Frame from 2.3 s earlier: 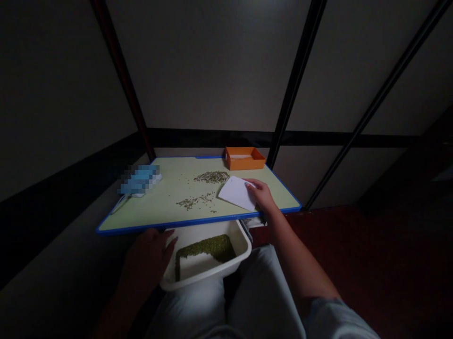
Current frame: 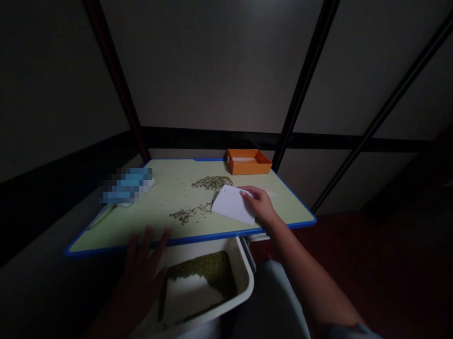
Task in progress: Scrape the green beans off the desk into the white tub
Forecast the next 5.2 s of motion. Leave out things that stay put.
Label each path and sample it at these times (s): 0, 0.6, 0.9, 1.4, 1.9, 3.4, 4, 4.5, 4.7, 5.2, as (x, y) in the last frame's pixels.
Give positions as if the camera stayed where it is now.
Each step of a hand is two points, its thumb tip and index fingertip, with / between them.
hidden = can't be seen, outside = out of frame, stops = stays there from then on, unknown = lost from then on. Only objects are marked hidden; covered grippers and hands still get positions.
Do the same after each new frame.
white plastic scraper: (233, 204) (235, 201) (233, 203) (233, 201) (236, 202) (242, 198) (226, 187) (228, 194) stops
right hand: (241, 192)/(237, 190) (247, 190)/(242, 188) (242, 193)/(237, 190) (245, 191)/(240, 186) (246, 191)/(242, 189) (252, 188)/(248, 185) (233, 178)/(230, 177) (234, 182)/(230, 181) stops

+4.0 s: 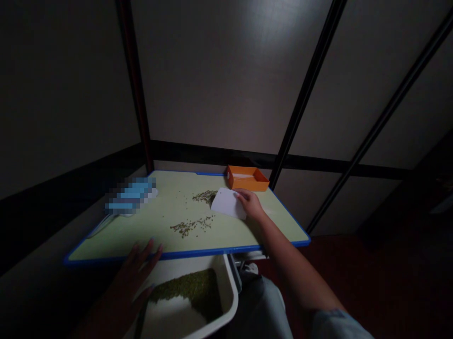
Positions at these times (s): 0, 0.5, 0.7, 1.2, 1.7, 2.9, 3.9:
white plastic scraper: (228, 202) (229, 209) (230, 210) (231, 212) (230, 215) (223, 217) (219, 217)
right hand: (234, 194)/(232, 192) (235, 198)/(232, 197) (236, 199)/(232, 198) (235, 201)/(232, 199) (235, 204)/(232, 201) (231, 207)/(228, 204) (225, 206)/(220, 202)

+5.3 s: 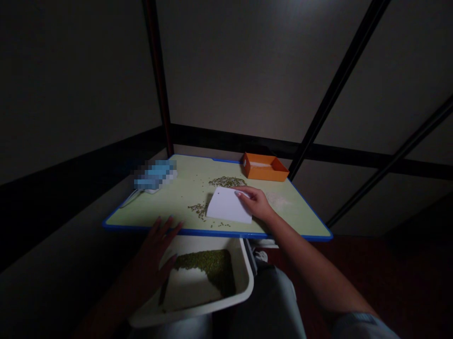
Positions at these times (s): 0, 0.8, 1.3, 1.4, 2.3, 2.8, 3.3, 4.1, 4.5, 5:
white plastic scraper: (228, 205) (240, 223) (234, 227) (234, 227) (234, 230) (240, 225) (250, 219) (246, 215) stops
right hand: (237, 193)/(233, 189) (253, 212)/(250, 207) (249, 217)/(245, 211) (249, 216)/(245, 212) (248, 217)/(245, 215) (258, 215)/(254, 212) (265, 209)/(263, 207) (259, 206)/(256, 204) stops

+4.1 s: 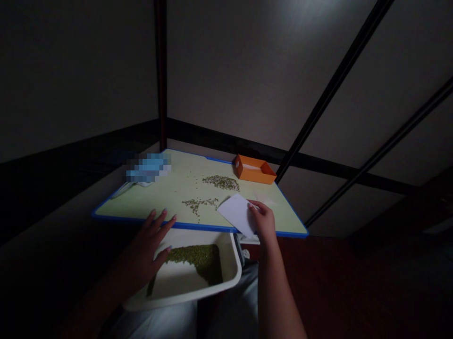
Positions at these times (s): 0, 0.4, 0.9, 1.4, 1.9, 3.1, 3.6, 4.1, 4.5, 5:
white plastic scraper: (237, 213) (237, 212) (235, 213) (232, 212) (234, 212) (231, 213) (233, 213) (230, 212) (225, 215) (220, 217)
right hand: (249, 204)/(246, 203) (250, 203)/(247, 201) (248, 204)/(245, 202) (246, 204)/(242, 202) (247, 202)/(242, 201) (245, 204)/(239, 201) (248, 206)/(242, 202) (246, 203)/(240, 199) (239, 206)/(233, 202) (233, 206)/(229, 201)

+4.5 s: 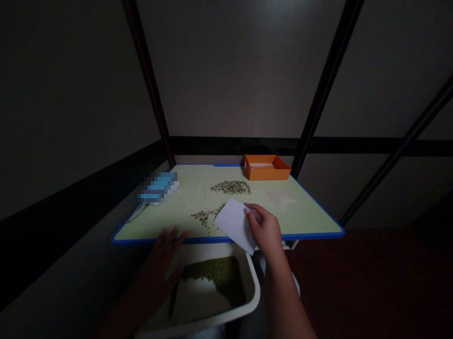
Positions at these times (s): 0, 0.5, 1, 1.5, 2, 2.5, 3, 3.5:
white plastic scraper: (236, 223) (230, 226) (226, 229) (221, 233) (225, 226) (224, 224) (222, 225) (214, 217)
right hand: (248, 211)/(243, 206) (242, 212)/(237, 207) (238, 214)/(234, 210) (232, 217)/(229, 213) (234, 213)/(234, 209) (234, 212)/(236, 209) (232, 213)/(234, 210) (222, 206)/(219, 201)

